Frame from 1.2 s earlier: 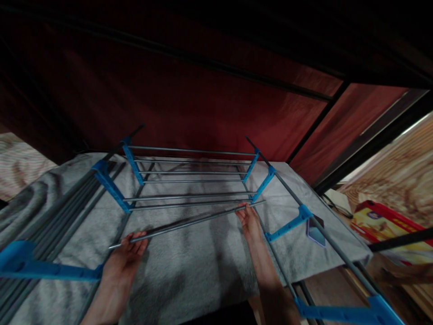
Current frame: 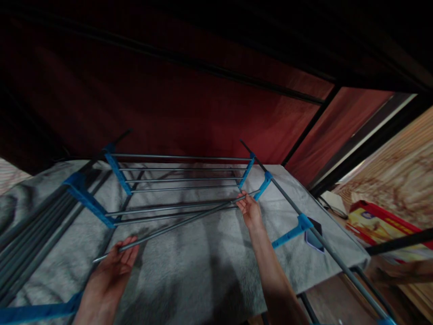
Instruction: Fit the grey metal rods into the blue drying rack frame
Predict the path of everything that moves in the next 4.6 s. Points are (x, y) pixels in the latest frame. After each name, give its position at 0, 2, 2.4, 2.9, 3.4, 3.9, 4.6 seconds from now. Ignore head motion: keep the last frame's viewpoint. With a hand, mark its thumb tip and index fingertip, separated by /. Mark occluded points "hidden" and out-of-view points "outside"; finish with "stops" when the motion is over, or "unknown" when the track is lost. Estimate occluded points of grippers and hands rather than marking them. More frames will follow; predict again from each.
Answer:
grey metal rod: (181, 224) (183, 200) (178, 200) (180, 199) (182, 198) (183, 198) (186, 198)
left hand: (127, 249)/(120, 245) (111, 197)/(112, 203) (116, 200)/(113, 211) (122, 209)/(114, 211) (103, 203)/(102, 195) (104, 206)/(102, 196) (109, 212)/(107, 197)

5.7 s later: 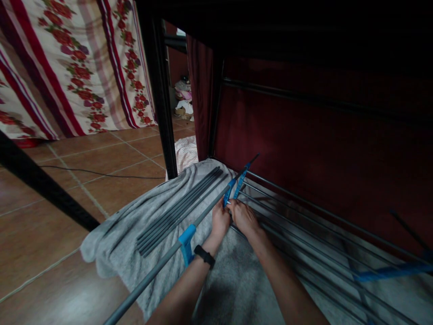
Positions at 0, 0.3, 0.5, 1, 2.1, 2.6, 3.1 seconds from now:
grey metal rod: (290, 240) (291, 241) (293, 241) (300, 250) (299, 245) (309, 248) (311, 259)
left hand: (228, 207)/(231, 200) (229, 206)/(232, 201) (229, 205)/(231, 200) (229, 205)/(230, 201) (227, 202)/(225, 202) (229, 201)/(224, 202) (226, 198)/(226, 197)
right hand: (230, 205)/(229, 206) (234, 208)/(235, 206) (242, 213)/(242, 214) (241, 212)/(240, 214) (293, 249)/(291, 244) (310, 264)/(311, 247) outside

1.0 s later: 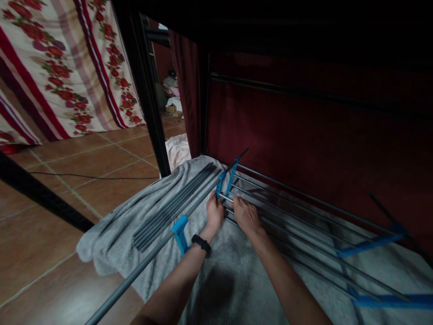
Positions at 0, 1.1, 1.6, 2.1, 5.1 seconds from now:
grey metal rod: (284, 231) (286, 228) (294, 229) (296, 238) (296, 238)
left hand: (222, 198)/(223, 194) (220, 195)/(218, 195) (221, 194)/(217, 195) (218, 191)/(219, 190) (297, 142)/(313, 144)
right hand: (232, 203)/(232, 206) (281, 233)/(280, 229) (296, 244)/(297, 230) (382, 302)/(392, 296) unknown

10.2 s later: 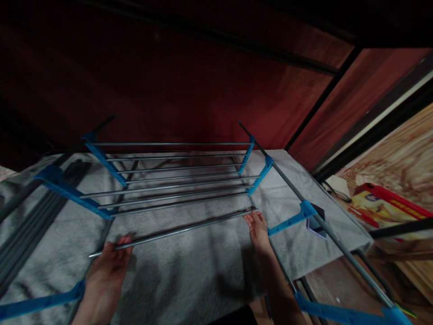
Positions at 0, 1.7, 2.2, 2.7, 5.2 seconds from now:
grey metal rod: (181, 230) (198, 231) (202, 229) (202, 230) (180, 237)
left hand: (118, 247)/(114, 243) (108, 245)/(106, 251) (112, 246)/(108, 255) (104, 253)/(105, 248) unknown

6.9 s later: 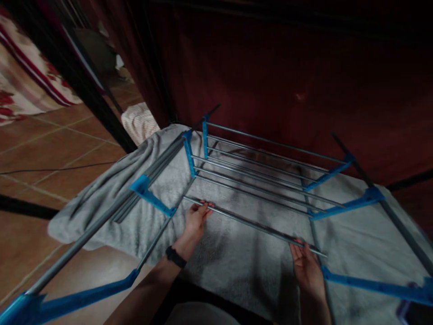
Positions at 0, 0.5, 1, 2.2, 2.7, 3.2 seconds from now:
grey metal rod: (250, 224) (252, 223) (245, 221) (240, 217) (239, 212) (235, 195)
left hand: (209, 203)/(204, 204) (220, 211)/(215, 208) (224, 210)/(218, 211) (235, 211)/(230, 210) (244, 210)/(238, 206) (244, 199)/(238, 194)
right hand: (305, 245)/(305, 246) (293, 240)/(293, 240) (284, 237)/(284, 236) unknown

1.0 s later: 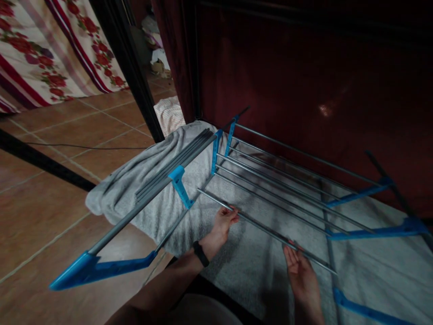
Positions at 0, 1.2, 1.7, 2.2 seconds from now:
grey metal rod: (258, 226) (257, 220) (260, 215) (254, 198)
left hand: (240, 210)/(234, 210) (253, 214)/(246, 211) (266, 215)/(259, 210) (270, 204)/(262, 197)

